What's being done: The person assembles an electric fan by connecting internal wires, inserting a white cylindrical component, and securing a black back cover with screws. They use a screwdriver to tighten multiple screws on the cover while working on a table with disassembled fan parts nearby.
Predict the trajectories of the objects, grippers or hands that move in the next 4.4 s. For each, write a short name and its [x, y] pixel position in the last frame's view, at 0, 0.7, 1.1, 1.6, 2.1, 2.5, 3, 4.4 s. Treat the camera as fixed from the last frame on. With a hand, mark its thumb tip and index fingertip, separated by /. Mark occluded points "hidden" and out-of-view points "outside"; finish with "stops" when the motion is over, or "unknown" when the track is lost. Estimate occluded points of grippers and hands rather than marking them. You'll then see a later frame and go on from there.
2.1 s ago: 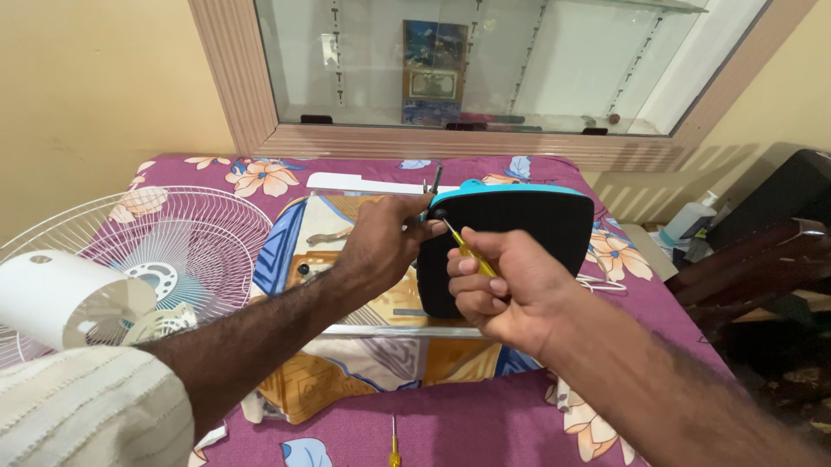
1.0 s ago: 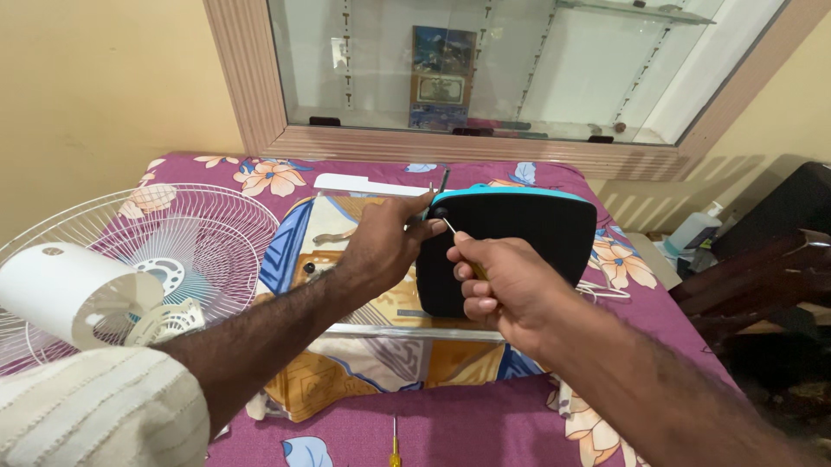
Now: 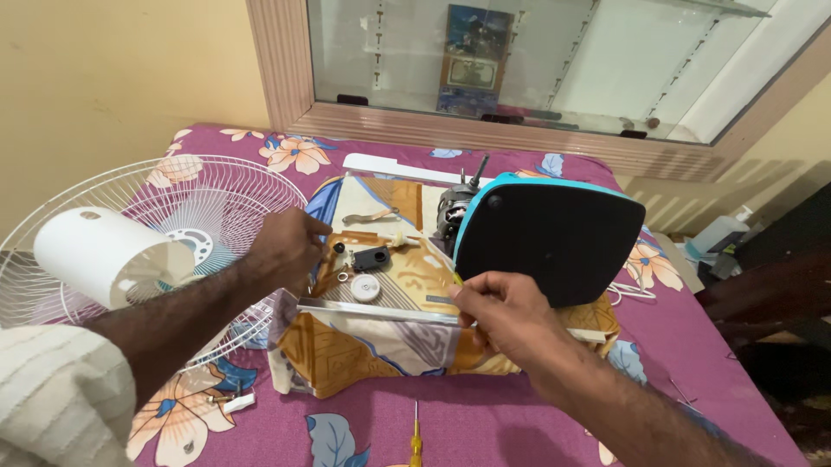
yellow-handled screwdriver: [460, 284] [460, 312] [470, 327] [534, 330] [647, 361] [699, 376] [734, 383] [680, 291]
small black rubber foot: hidden hidden hidden [487, 322] [583, 356] [642, 380] [666, 377] [638, 287]
left hand: [322, 244]/[331, 234] [335, 246]/[336, 247] [350, 254]/[347, 253] [482, 327]/[475, 316] [592, 364]/[570, 349] [639, 378]/[630, 375] [654, 377]/[652, 388] [508, 277]/[462, 273]
right hand: [451, 290]/[455, 307] [448, 308]/[449, 327] [453, 318]/[458, 338] [496, 331]/[491, 325] [604, 365]/[589, 359] [664, 382]/[652, 392] [698, 384]/[668, 381] [650, 293]/[640, 298]

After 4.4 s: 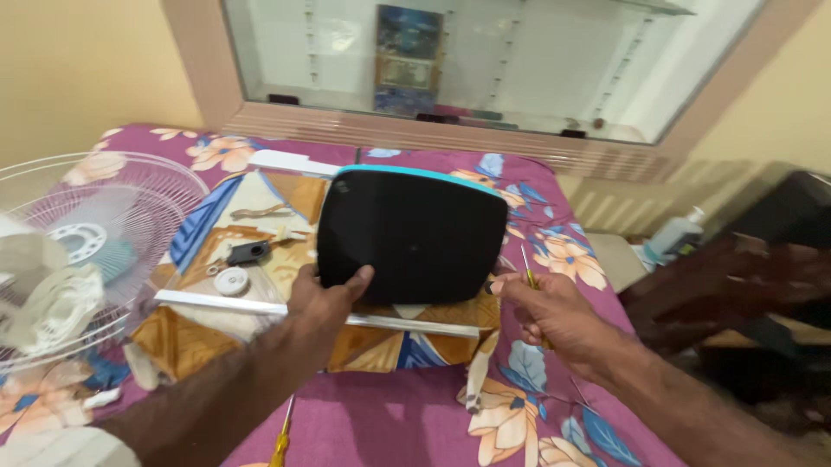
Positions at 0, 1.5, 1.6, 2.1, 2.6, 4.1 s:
black and teal fan base: [412, 236] [434, 161] [435, 159] [437, 161] [403, 161] [422, 151]
yellow-handled screwdriver: [531, 283] [569, 245] [566, 244] [587, 228] [550, 222] [568, 250]
small black rubber foot: [492, 279] [515, 243] [515, 243] [516, 242] [494, 218] [503, 225]
left hand: [371, 270]/[336, 267] [468, 222]/[434, 222] [468, 223]/[430, 225] [461, 219]/[428, 231] [475, 223]/[465, 222] [489, 219]/[462, 218]
right hand: [499, 285]/[497, 292] [524, 249]/[517, 245] [523, 248]/[520, 246] [524, 239]/[535, 231] [507, 215]/[507, 229] [558, 249]/[556, 238]

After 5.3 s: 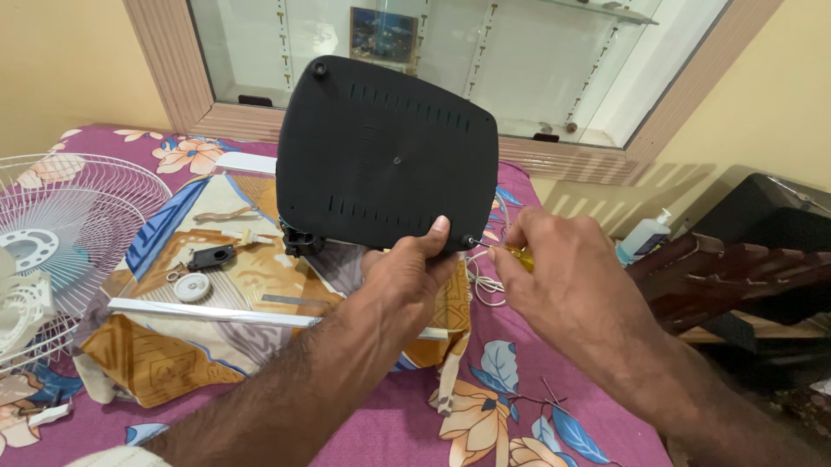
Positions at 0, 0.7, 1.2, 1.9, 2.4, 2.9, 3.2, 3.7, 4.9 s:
yellow-handled screwdriver: [517, 254] [511, 254] [504, 254] [496, 255] [496, 256] [495, 260] stops
small black rubber foot: [467, 241] [462, 243] [459, 241] [454, 247] [453, 247] stops
left hand: [440, 225]/[423, 229] [434, 225]/[417, 240] [436, 222]/[419, 232] [431, 226]/[415, 235] [423, 226]/[414, 237] [423, 224]/[411, 234] stops
right hand: [491, 252]/[512, 247] [495, 246]/[510, 254] [483, 257]/[501, 246] [481, 257]/[497, 249] [471, 260]/[502, 247] [480, 255]/[511, 265] [491, 267]/[501, 249] [488, 269]/[511, 253] [484, 262]/[507, 268]

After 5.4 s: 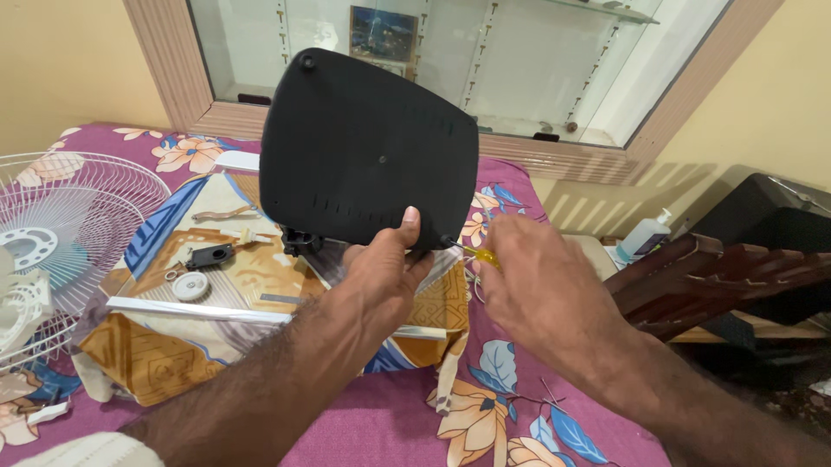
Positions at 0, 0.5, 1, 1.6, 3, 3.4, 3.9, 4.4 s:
black and teal fan base: [371, 152] [374, 156] [381, 160] [372, 157] [360, 145] [349, 137] stops
yellow-handled screwdriver: [486, 257] [481, 262] [469, 259] [477, 259] [462, 237] [461, 241] [471, 229] [475, 236]
small black rubber foot: [447, 241] [445, 248] [444, 257] [439, 249] [435, 233] [425, 222] stops
left hand: [414, 215]/[404, 224] [415, 222]/[408, 231] [405, 213]/[394, 222] [395, 207]/[392, 227] [385, 196]/[382, 213] [376, 186]/[375, 203] [375, 182]/[377, 205] [377, 188]/[373, 208]
right hand: [481, 265]/[502, 252] [483, 249]/[500, 286] [476, 264]/[493, 258] [488, 241]/[489, 268] [460, 227]/[489, 260] [460, 224]/[452, 257] [465, 227]/[476, 225] [461, 232]/[469, 229]

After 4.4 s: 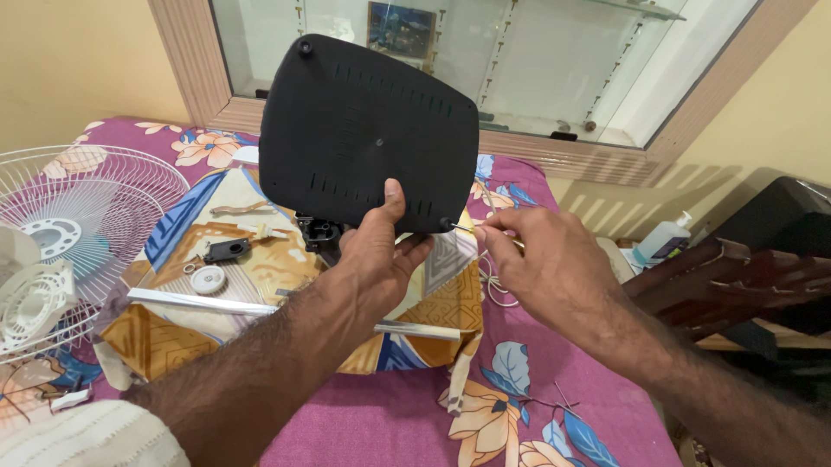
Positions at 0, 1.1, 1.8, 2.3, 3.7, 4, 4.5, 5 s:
black and teal fan base: [370, 137] [374, 149] [373, 143] [365, 140] [420, 211] [402, 190] [380, 198] [379, 193]
yellow-handled screwdriver: [493, 236] [474, 244] [482, 249] [480, 264] [527, 215] [474, 158] [330, 172] [324, 167]
small black rubber foot: [447, 223] [441, 243] [442, 233] [436, 230] hidden hidden hidden hidden
left hand: [394, 186]/[389, 206] [394, 203]/[396, 221] [397, 196]/[394, 218] [391, 193]/[392, 213] [350, 185]/[344, 176] [325, 170]/[321, 161] [310, 161]/[322, 153] [308, 156]/[323, 155]
right hand: [480, 233]/[488, 229] [470, 231]/[484, 258] [487, 239]/[468, 254] [486, 257]/[463, 264] [490, 219]/[491, 228] [462, 150]/[463, 178] [310, 164]/[336, 170] [300, 157]/[324, 156]

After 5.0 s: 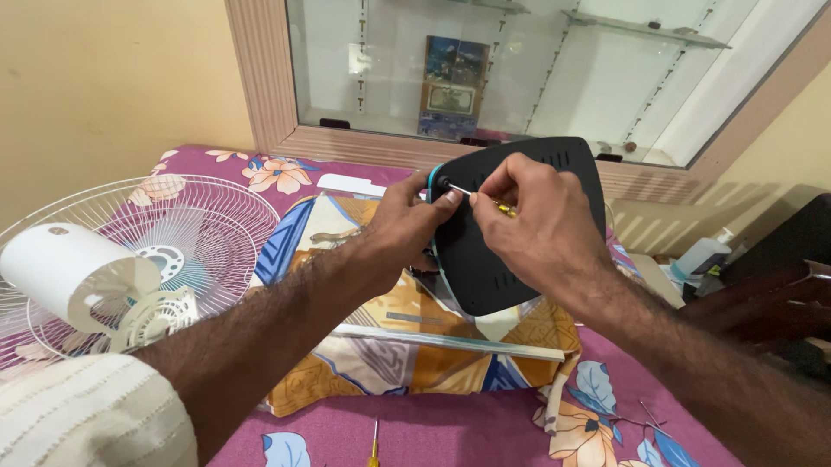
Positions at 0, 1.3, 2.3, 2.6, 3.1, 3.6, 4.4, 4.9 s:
yellow-handled screwdriver: [495, 205] [503, 191] [504, 192] [489, 190] [505, 190] [500, 190] [515, 192] [512, 190]
left hand: [457, 192]/[455, 189] [475, 193]/[465, 185] [465, 191]/[455, 186] stops
right hand: [477, 196]/[490, 195] [485, 178]/[498, 207] [484, 194]/[504, 183] [488, 202]/[518, 205] [496, 194]/[519, 191] [503, 172]/[519, 205] [510, 192]/[521, 197] [504, 188]/[515, 196]

